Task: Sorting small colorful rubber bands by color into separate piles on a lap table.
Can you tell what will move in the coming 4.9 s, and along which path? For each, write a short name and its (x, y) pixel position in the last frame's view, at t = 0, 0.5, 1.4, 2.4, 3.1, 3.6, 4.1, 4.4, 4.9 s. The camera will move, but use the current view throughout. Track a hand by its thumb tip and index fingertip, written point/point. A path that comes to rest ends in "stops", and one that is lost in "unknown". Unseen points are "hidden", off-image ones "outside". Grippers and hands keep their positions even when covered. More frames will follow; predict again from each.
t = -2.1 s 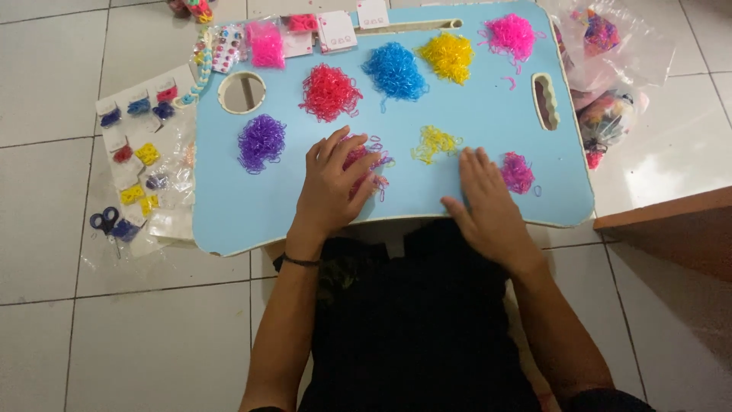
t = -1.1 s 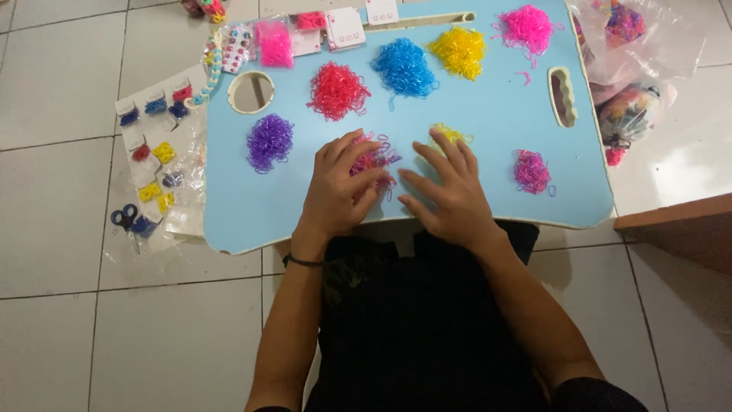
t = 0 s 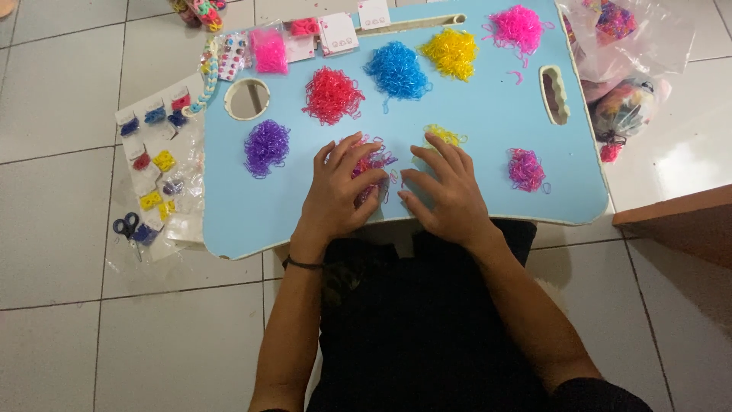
left hand: (381, 189)/(387, 176) (377, 183)/(381, 175) (375, 181)/(382, 172) (376, 186)/(380, 180) (374, 182)/(381, 172) (376, 184)/(380, 179) (373, 183)/(379, 172) (373, 183)/(379, 173) (376, 179)/(383, 154)
right hand: (399, 192)/(402, 177) (397, 185)/(406, 159) (385, 208)/(388, 180) (380, 214)/(382, 173) (385, 207)/(392, 174) (384, 212)/(389, 175) (382, 219)/(381, 186) (395, 191)/(407, 173) (398, 184)/(402, 155)

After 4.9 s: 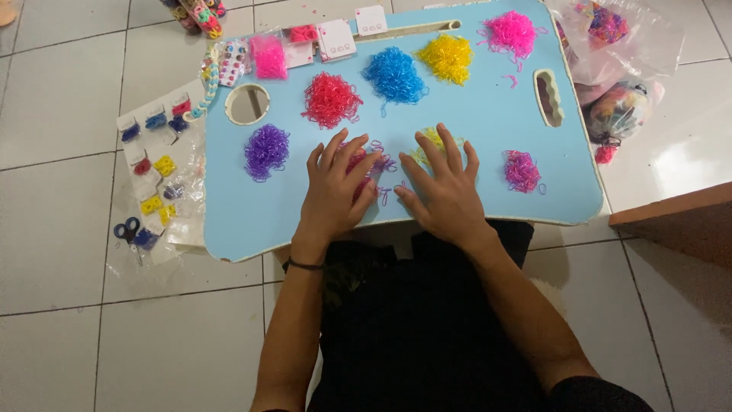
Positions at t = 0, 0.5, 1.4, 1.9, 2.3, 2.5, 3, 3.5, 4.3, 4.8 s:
left hand: (375, 181)/(381, 157) (375, 182)/(383, 169) (376, 185)/(384, 174) (378, 184)/(383, 174) (378, 185)/(381, 175) (380, 186)/(387, 166) (380, 188)/(382, 182) (381, 190)/(381, 186) (367, 184)/(378, 174) (370, 186)/(372, 189)
right hand: (396, 186)/(400, 158) (390, 195)/(394, 165) (384, 204)/(393, 170) (385, 205)/(388, 173) (383, 205)/(389, 171) (383, 205)/(389, 172) (383, 204)/(391, 172) (385, 203)/(402, 174) (384, 217)/(379, 187) (387, 222)/(386, 201)

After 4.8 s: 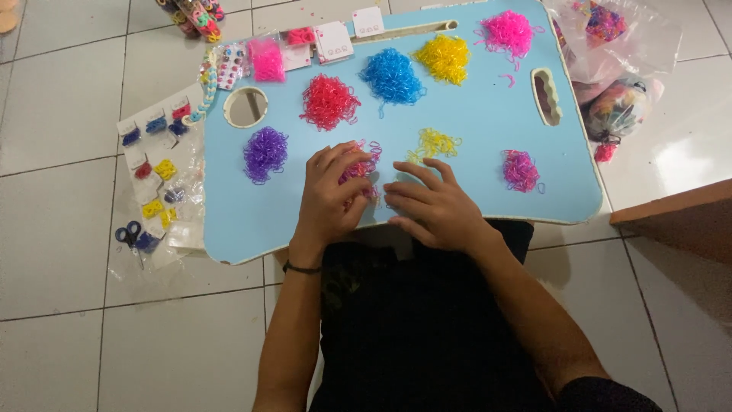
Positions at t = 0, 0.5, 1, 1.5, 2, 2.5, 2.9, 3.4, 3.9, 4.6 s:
left hand: (368, 187)/(370, 190) (369, 195)/(374, 198) (377, 206)/(380, 201) (376, 185)/(373, 180) (381, 197)/(375, 190) (382, 194)/(381, 185) (387, 200)/(386, 194) (371, 188)/(371, 185) (384, 205)/(390, 196) (377, 200)/(385, 185)
right hand: (385, 223)/(384, 202) (384, 222)/(386, 192) (385, 217)/(388, 192) (389, 213)/(392, 198) (380, 224)/(380, 196) (385, 209)/(389, 182) (388, 200)/(396, 173) (411, 200)/(391, 188) (414, 193)/(402, 190) (412, 189)/(395, 179)

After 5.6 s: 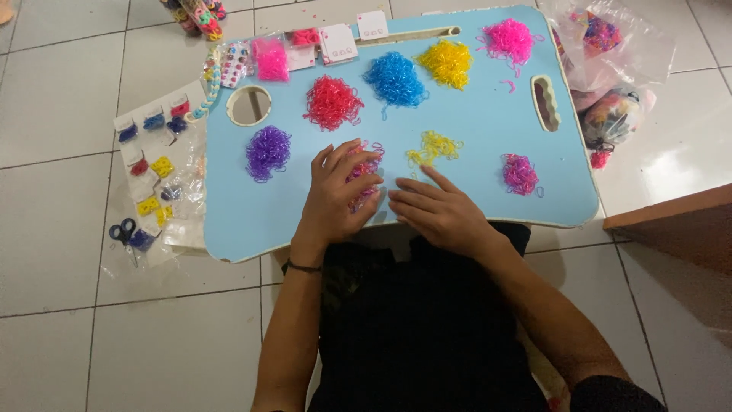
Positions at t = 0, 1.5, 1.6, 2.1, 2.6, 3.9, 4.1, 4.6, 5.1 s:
pile of mixed-color rubber bands: (360, 177) (360, 177) (360, 177) (348, 181) (342, 175) (357, 180) stops
left hand: (381, 195)/(383, 185) (378, 186)/(378, 175) (366, 175)/(369, 161) (303, 159)/(315, 139) (306, 156)/(318, 140) (369, 172)/(358, 141) (389, 198)/(378, 158) (372, 180)/(372, 161) (376, 182)/(377, 165)
right hand: (395, 216)/(388, 205) (453, 236)/(458, 190) (469, 216)/(482, 169) (348, 237)/(372, 151) (326, 195)/(328, 152) (379, 191)/(372, 139) (389, 171)/(383, 121) (393, 187)/(388, 160) (389, 190)/(387, 174)

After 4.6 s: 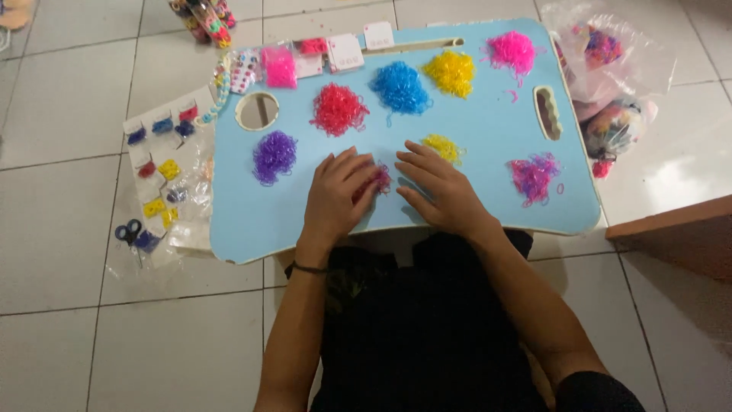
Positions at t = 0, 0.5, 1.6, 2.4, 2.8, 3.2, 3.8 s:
left hand: (377, 185)/(378, 167) (381, 187)/(382, 171) (380, 184)/(378, 172) (376, 183)/(382, 167) (371, 183)/(379, 168) (373, 185)/(379, 176) (372, 187)/(381, 182)
right hand: (398, 192)/(394, 166) (394, 195)/(393, 179) (389, 194)/(387, 169) (386, 202)/(382, 175) (388, 205)/(384, 186) (394, 197)/(391, 185) (395, 196)/(389, 178)

